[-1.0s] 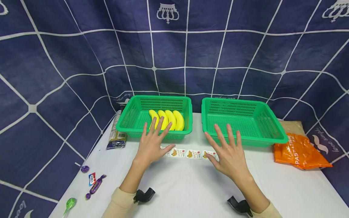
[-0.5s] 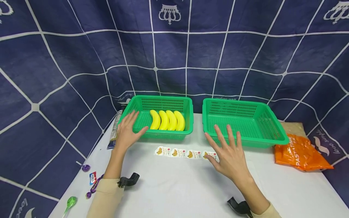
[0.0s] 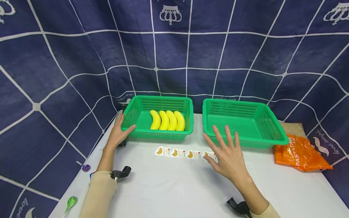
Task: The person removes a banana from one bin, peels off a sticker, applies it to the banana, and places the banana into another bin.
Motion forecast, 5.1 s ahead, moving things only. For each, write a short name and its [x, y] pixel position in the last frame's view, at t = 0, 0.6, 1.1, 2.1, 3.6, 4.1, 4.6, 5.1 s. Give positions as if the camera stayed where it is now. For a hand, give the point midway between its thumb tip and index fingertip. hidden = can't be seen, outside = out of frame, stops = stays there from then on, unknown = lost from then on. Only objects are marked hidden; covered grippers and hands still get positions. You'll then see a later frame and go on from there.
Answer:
right hand: [203, 148] [196, 149] [181, 137] [156, 109] [151, 111] [152, 119] stops

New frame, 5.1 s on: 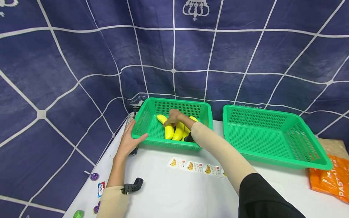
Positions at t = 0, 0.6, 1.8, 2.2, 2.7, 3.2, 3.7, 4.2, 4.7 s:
yellow banana: [168, 126] [168, 123] [194, 125] [207, 136] [225, 154] [228, 187] [227, 208] [227, 213] [227, 212]
right hand: [165, 126] [165, 121] [192, 120] [205, 130] [218, 150] [222, 179] [222, 200] [220, 206] [221, 206]

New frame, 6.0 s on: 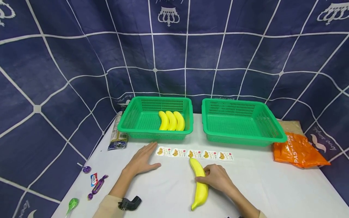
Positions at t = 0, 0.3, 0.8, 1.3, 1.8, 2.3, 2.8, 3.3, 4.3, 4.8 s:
right hand: [198, 180] [198, 180] [199, 177] [188, 167] [160, 157] [154, 155] [157, 152] [158, 154] [158, 152] [161, 151]

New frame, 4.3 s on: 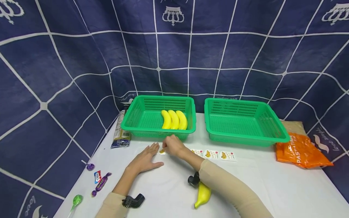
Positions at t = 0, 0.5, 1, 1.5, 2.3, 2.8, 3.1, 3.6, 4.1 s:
white sticker with banana picture: [165, 151] [167, 151] [175, 150] [185, 149] [196, 155] [202, 161] [204, 168] [204, 177] [204, 178]
left hand: [159, 156] [158, 156] [158, 156] [162, 155] [200, 179] [199, 179] [199, 179] [199, 178] [199, 174]
right hand: [161, 151] [164, 150] [172, 148] [182, 147] [195, 152] [203, 159] [205, 166] [205, 175] [205, 176]

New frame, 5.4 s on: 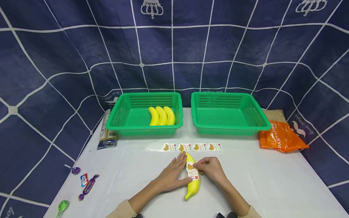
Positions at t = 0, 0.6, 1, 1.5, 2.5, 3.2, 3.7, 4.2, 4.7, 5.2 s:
right hand: [194, 168] [196, 175] [195, 177] [195, 174] [195, 172] [194, 172] [195, 171] [194, 168] [192, 169] [192, 171]

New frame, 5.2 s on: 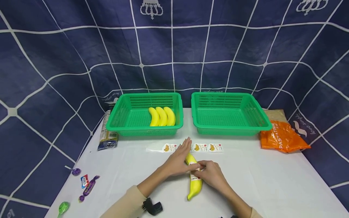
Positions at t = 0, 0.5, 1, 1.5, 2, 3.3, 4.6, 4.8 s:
yellow banana: [196, 176] [196, 175] [196, 177] [196, 179] [202, 175] [244, 116] stops
white sticker with banana picture: [195, 173] [195, 172] [195, 173] [195, 175] [201, 171] [244, 114] [242, 111] [243, 114]
left hand: [193, 154] [199, 125] [200, 116] stops
right hand: [192, 172] [192, 170] [192, 172] [191, 174] [198, 171] [242, 113] stops

